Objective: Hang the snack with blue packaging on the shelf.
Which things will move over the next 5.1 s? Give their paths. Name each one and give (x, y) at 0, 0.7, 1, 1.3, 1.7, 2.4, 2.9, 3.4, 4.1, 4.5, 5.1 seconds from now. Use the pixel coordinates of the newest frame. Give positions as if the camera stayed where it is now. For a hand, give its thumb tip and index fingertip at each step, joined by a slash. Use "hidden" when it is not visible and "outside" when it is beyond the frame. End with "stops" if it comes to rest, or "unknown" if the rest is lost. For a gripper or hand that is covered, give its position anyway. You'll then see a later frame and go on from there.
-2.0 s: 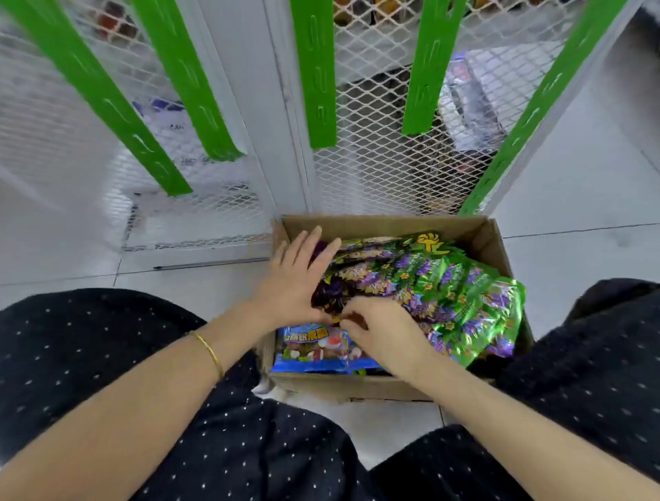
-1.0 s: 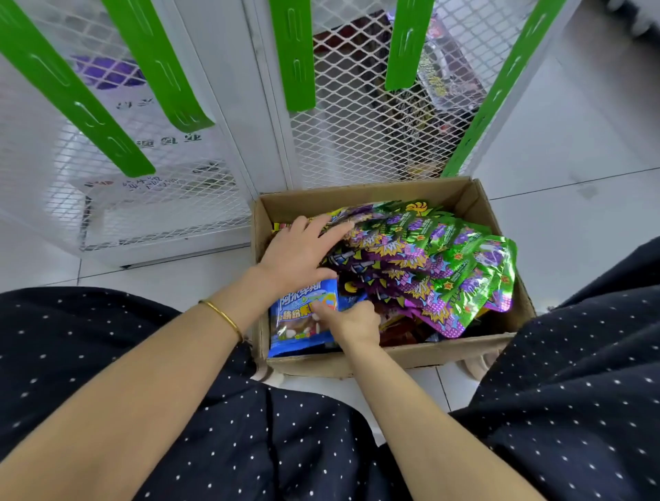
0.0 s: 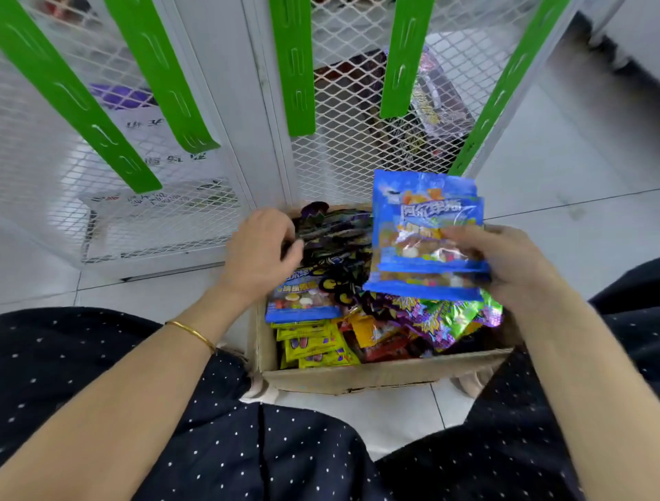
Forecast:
blue candy packet: (429, 231) (430, 238) (441, 235) (469, 240) (454, 249) (481, 247) (503, 219) (503, 205) (522, 160) (504, 150) (481, 176)
blue candy packet: (423, 281) (414, 280) (424, 276) (445, 280) (449, 298) (446, 305) stops
blue candy packet: (303, 296) (305, 293) (321, 312) (368, 284) (409, 209) (391, 269) (398, 268) (391, 286) (374, 296) stops
blue candy packet: hidden hidden hidden (324, 225) hidden hidden (382, 314) (377, 327) hidden hidden hidden
left hand: (302, 240)/(289, 241) (284, 301)/(293, 286) (293, 305)/(299, 291) (324, 271)/(323, 248) (375, 228)/(376, 202) (402, 309)/(395, 252) (392, 284)/(390, 229) (408, 268)/(399, 240) (468, 150)/(460, 136) (469, 138)/(466, 129) (453, 159)/(452, 142)
right hand: (438, 232)/(437, 233) (434, 243)/(442, 242) (446, 239)/(452, 241) (470, 243)/(479, 252) (452, 255)/(457, 250) (485, 246)/(493, 235) (504, 217)/(510, 216) (503, 209)/(507, 208) (518, 149)/(522, 150) (497, 140)/(496, 140) (475, 169)/(470, 173)

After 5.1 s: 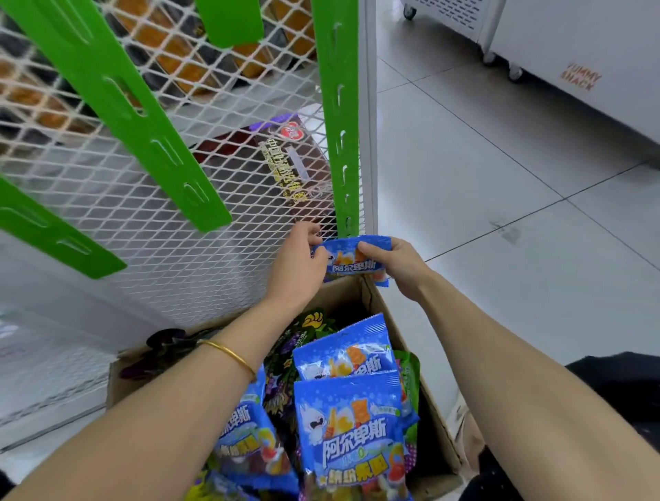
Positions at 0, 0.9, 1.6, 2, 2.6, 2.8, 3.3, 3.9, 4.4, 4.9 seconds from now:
blue candy packet: (354, 260) (361, 311) (349, 296) (361, 252) (373, 254) (368, 252) (365, 265) (348, 272) stops
blue candy packet: (345, 356) (345, 356) (345, 356) (345, 356) (345, 356) (345, 356) (345, 356) (345, 356) (345, 452) (380, 270)
cardboard box of snacks: (289, 408) (284, 453) (272, 478) (278, 457) stops
left hand: (321, 245)/(318, 223) (342, 328)/(323, 322) (306, 323)/(293, 327) (329, 223)/(326, 209) (344, 217)/(335, 236) (344, 217)/(339, 238) (344, 220)/(338, 242) (321, 269)/(320, 242) (298, 317)/(307, 313) (334, 206)/(328, 180)
right hand: (357, 245)/(355, 248) (372, 285)/(368, 288) (364, 255)/(363, 260) (361, 225)/(362, 225) (363, 227)/(366, 229) (360, 218)/(363, 223) (360, 233)/(363, 238) (386, 275)/(389, 273) (346, 418)/(350, 418) (378, 242)/(381, 243)

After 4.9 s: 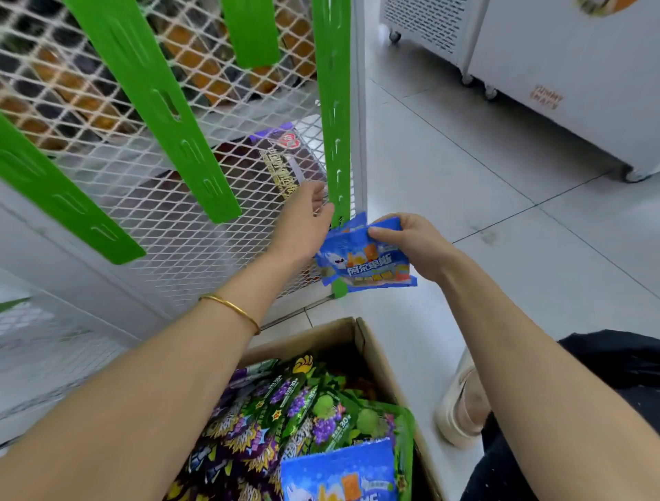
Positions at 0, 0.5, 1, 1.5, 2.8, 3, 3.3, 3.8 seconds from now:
blue candy packet: (369, 256) (365, 237) (353, 236) (347, 249) (348, 255) stops
blue candy packet: (338, 477) hidden hidden hidden (359, 335) (360, 258) (359, 205) (349, 219)
left hand: (329, 201)/(324, 180) (347, 189)/(342, 201) (340, 185)/(335, 207) (336, 193)/(329, 214) (337, 292)/(338, 300) (342, 206)/(340, 198) (336, 158)/(328, 149) (338, 155)/(332, 170)
right hand: (367, 233)/(370, 234) (360, 201)/(359, 203) (355, 196)/(359, 200) (357, 217)/(362, 221) (364, 286)/(367, 287) (370, 223)/(371, 223) (360, 170)/(363, 168) (350, 172)/(360, 176)

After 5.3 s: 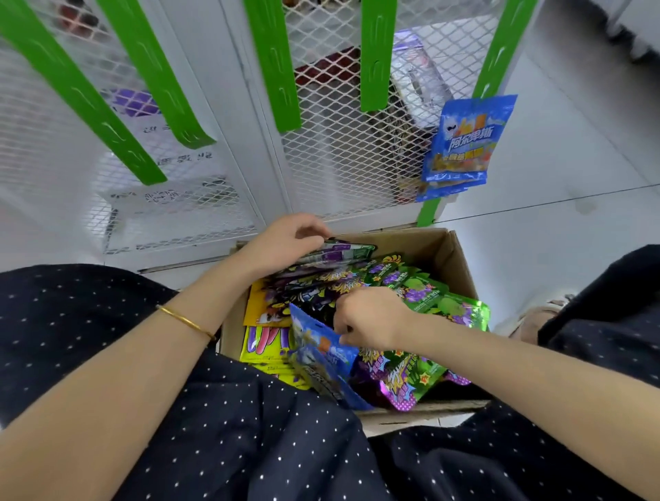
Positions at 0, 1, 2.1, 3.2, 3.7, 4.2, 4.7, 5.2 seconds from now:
blue candy packet: (322, 346) (508, 112) (493, 110) (480, 117) stops
blue candy packet: (328, 380) (328, 380) (328, 380) (328, 380) (339, 312) (439, 154) (540, 88) (527, 116)
left hand: (324, 236)/(335, 233) (495, 52)/(483, 37) (500, 36)/(488, 54) (284, 235)/(293, 227) (320, 258)/(326, 268) (419, 127)/(418, 124) (524, 5)/outside outside/(505, 26)
right hand: (334, 335)/(345, 328) (524, 68)/(529, 69) (512, 68)/(517, 77) (295, 334)/(318, 324) (331, 277)/(332, 280) (467, 137)/(460, 143) (554, 58)/(559, 56) (529, 80)/(539, 77)

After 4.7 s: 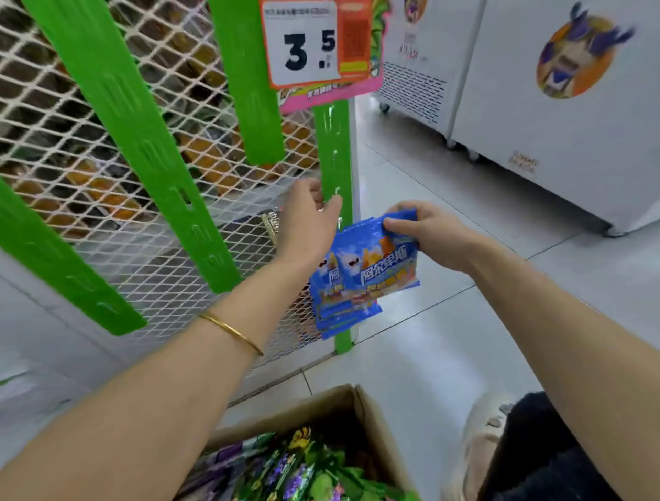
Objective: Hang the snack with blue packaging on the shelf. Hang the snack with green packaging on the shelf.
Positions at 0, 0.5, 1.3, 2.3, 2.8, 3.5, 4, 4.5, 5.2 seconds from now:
blue candy packet: (376, 256) (377, 277) (350, 236) (332, 261) stops
green cartoon monster snack packet: hidden hidden hidden hidden hidden (186, 469) (123, 483) outside (276, 304)
left hand: (337, 192)/(327, 182) (338, 180)/(331, 204) (341, 178)/(338, 193) (315, 221)/(309, 192) (174, 417)/(184, 394) (154, 450)/(154, 443) (67, 475)/(91, 471) (64, 476)/(61, 457) (222, 248)/(227, 221)
right hand: (383, 223)/(384, 224) (370, 241)/(377, 239) (352, 187)/(362, 188) (383, 221)/(395, 208) (274, 435)/(277, 412) (235, 425)/(232, 425) (218, 388)/(226, 373) (220, 373)/(245, 330) (312, 220)/(316, 199)

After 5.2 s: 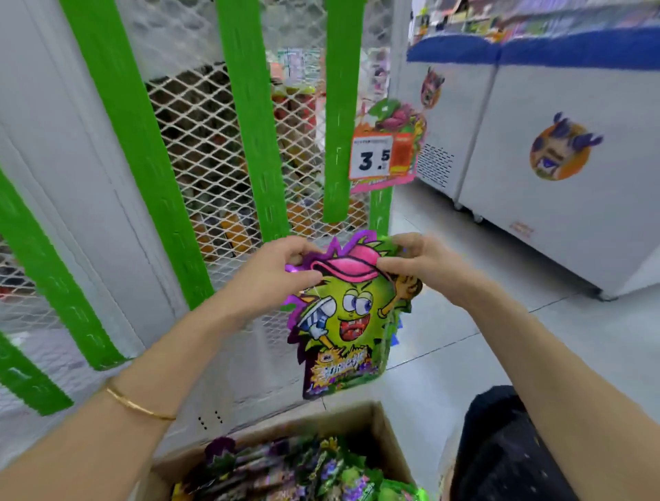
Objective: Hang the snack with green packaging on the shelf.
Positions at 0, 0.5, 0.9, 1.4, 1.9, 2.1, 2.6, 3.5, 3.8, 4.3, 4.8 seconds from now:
green cartoon monster snack packet: (348, 313) (367, 264) (359, 249) (358, 248) (357, 239) (357, 240) (363, 259) (345, 258) (344, 246) (342, 235) (343, 250)
left hand: (323, 274)/(328, 258) (337, 162)/(321, 142) (341, 146)/(323, 115) (356, 120)/(323, 88) (350, 121)/(327, 85) (350, 114)/(330, 85) (335, 164)/(327, 154) (332, 184)/(327, 197) (342, 175)/(340, 195) (344, 155)/(344, 180) (341, 163)/(331, 176)
right hand: (372, 262)/(372, 249) (368, 213)/(369, 203) (353, 196)/(355, 185) (352, 198)/(356, 188) (350, 190)/(352, 179) (352, 192)/(355, 181) (360, 206)/(362, 193) (353, 204)/(355, 200) (350, 183)/(364, 191) (356, 169)/(368, 185) (353, 183)/(362, 192)

